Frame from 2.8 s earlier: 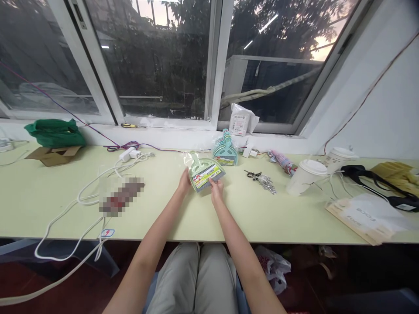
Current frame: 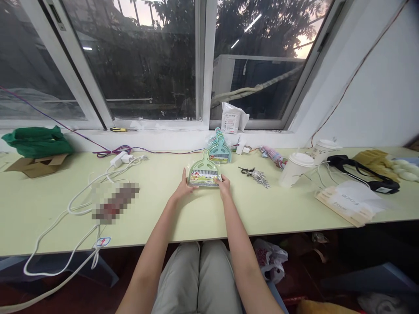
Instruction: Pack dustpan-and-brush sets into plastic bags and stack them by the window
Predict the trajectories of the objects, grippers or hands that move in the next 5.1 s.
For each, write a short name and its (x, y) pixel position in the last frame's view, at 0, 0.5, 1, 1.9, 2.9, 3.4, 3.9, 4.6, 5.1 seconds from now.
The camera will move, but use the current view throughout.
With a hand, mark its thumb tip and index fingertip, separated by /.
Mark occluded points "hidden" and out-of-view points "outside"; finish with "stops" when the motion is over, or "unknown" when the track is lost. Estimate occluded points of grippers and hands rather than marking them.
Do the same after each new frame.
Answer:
green dustpan: (204, 172) (222, 166) (218, 154) (217, 155) (214, 153) (217, 157) (191, 182) (189, 173) (190, 177)
green brush with gray bristles: (204, 172) (222, 166) (217, 154) (217, 156) (214, 154) (217, 158) (192, 182) (190, 174) (191, 177)
colorful label card: (204, 179) (221, 173) (217, 160) (217, 161) (212, 160) (216, 164) (193, 189) (192, 179) (194, 181)
clear plastic bag: (204, 175) (222, 169) (217, 156) (217, 158) (214, 156) (217, 160) (193, 186) (190, 176) (167, 178)
left hand: (197, 185)/(184, 169) (211, 173)/(210, 172) (211, 162)/(203, 152) unknown
right hand: (214, 179)/(216, 175) (230, 171)/(233, 168) (225, 161)/(231, 151) (231, 173)/(228, 167) (221, 152)/(224, 151) (228, 157)/(230, 158) (202, 173)/(207, 171) (196, 179)/(200, 177) (199, 179)/(202, 176)

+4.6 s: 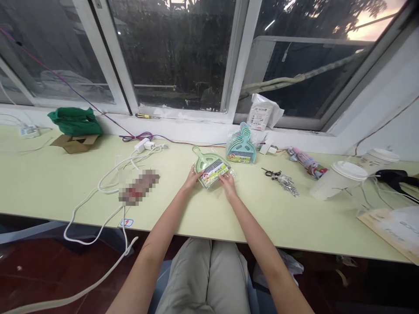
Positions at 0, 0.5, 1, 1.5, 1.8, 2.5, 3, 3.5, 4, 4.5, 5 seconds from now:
green dustpan: (210, 167) (211, 171) (219, 166) (202, 169) (208, 171) (210, 174) (195, 173) (194, 181) (215, 185) (217, 186) (214, 173)
green brush with gray bristles: (211, 167) (212, 171) (219, 166) (204, 170) (209, 173) (210, 175) (230, 188) (238, 191) (223, 191) (221, 189) (215, 176)
colorful label card: (214, 174) (216, 176) (222, 171) (247, 168) (269, 173) stops
clear plastic bag: (211, 170) (187, 169) (138, 168) stops
left hand: (203, 169)/(199, 163) (175, 158)/(180, 158) (170, 151)/(170, 149) (193, 166)/(193, 164) (196, 167)/(197, 165) (203, 168)/(207, 164) (181, 167)/(182, 163) (184, 172)/(181, 175) (206, 182)/(209, 180) (208, 179)/(210, 182) (211, 175)/(208, 168)
right hand: (218, 174)/(221, 173) (221, 175)/(223, 171) (226, 174)/(229, 170) (248, 170)/(244, 171) (243, 166)/(238, 170) (214, 166)/(216, 168) (230, 174)/(233, 177) (232, 182)/(237, 178) (216, 181)/(218, 180) (214, 180)/(215, 180) (242, 167)/(243, 162)

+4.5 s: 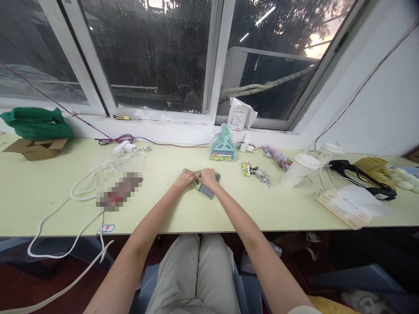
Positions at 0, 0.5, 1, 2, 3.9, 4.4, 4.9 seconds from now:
green dustpan: (202, 184) (198, 172) (190, 167) (191, 169) (195, 170) (198, 171) (198, 168)
green brush with gray bristles: (206, 187) (199, 175) (191, 170) (192, 170) (196, 170) (199, 172) (199, 169)
colorful label card: (246, 168) (246, 168) (224, 177) (193, 174) (197, 174) (201, 176) (201, 172)
clear plastic bag: (120, 170) (120, 170) (120, 170) (120, 170) hidden (182, 160) (184, 156)
left hand: (193, 179)/(195, 181) (195, 174)/(192, 168) (184, 171)/(183, 166) (192, 174)/(187, 169) unknown
right hand: (198, 179)/(199, 179) (224, 165)/(225, 161) (235, 180)/(229, 179) (193, 180)/(194, 173) (199, 176)/(202, 173) (201, 175)/(205, 173) (201, 173)/(204, 172)

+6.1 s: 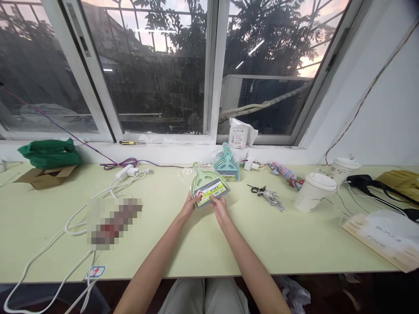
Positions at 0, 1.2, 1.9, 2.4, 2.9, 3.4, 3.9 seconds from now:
green dustpan: (208, 185) (209, 185) (207, 185) (192, 190) (194, 200) (200, 196) (184, 180)
green brush with gray bristles: (208, 186) (210, 186) (208, 185) (193, 190) (194, 200) (200, 195) (184, 181)
colorful label card: (211, 194) (214, 191) (210, 191) (194, 194) (195, 204) (201, 203) (185, 186)
clear plastic bag: (203, 181) (208, 185) (208, 189) (196, 195) (195, 203) (200, 199) (185, 183)
left hand: (201, 194)/(199, 188) (205, 197)/(212, 197) (202, 193)/(202, 187) (188, 196)/(188, 191) (189, 203)/(193, 201) (192, 199)/(195, 201) (174, 187)/(173, 188)
right hand: (208, 194)/(211, 194) (214, 192)/(218, 190) (211, 194)/(216, 190) (218, 200)/(215, 191) (211, 203)/(207, 203) (212, 203)/(212, 195) (198, 186)/(197, 181)

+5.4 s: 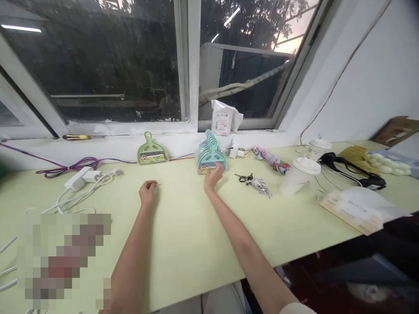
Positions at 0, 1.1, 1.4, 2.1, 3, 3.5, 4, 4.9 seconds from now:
blue dustpan: (212, 160) (189, 191) (179, 191) (187, 197) (185, 207) (196, 191) (182, 196) (185, 204)
blue brush: (212, 161) (190, 192) (180, 192) (188, 198) (186, 207) (197, 192) (183, 199) (186, 210)
colorful label card: (209, 170) (192, 202) (185, 201) (193, 204) (193, 212) (200, 197) (204, 196) (251, 186)
clear plastic bag: (211, 163) (189, 195) (180, 193) (183, 195) (73, 227) (57, 233) stops
left hand: (153, 184)/(155, 182) (183, 196)/(181, 192) (175, 198)/(172, 193) (164, 193)/(168, 193) (114, 175)/(113, 172) (132, 180)/(131, 175) (168, 193)/(170, 192) (174, 200)/(178, 190)
right hand: (210, 168)/(213, 162) (208, 185)/(209, 181) (188, 207)/(189, 210) (198, 200)/(200, 193) (198, 204)/(197, 197) (205, 195)/(208, 191) (208, 191)/(211, 193) (187, 192)/(190, 191)

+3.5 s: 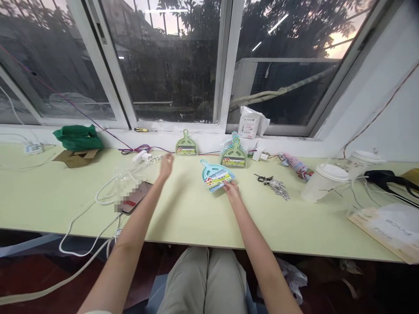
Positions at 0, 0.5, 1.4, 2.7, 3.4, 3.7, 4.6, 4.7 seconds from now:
blue dustpan: (216, 175) (205, 177) (207, 182) (203, 188) (221, 190) (220, 187) (201, 176) (202, 176)
blue brush: (217, 176) (205, 179) (207, 186) (225, 196) (221, 191) (221, 187) (203, 178) (204, 178)
colorful label card: (219, 181) (222, 182) (266, 182) (266, 182) (266, 182) (266, 182) (273, 180) (273, 180)
left hand: (174, 158)/(173, 155) (195, 173)/(196, 174) (199, 177)/(203, 172) (189, 184)/(190, 186) (207, 188)/(211, 188) (205, 188)/(210, 189) (199, 177)/(195, 174) (200, 177)/(196, 174)
right hand: (223, 181)/(226, 178) (226, 179)/(228, 181) (209, 174)/(211, 175) (221, 184)/(222, 184) (214, 187)/(212, 185) (213, 187)/(212, 184) (261, 182)/(263, 176) (262, 183)/(261, 181)

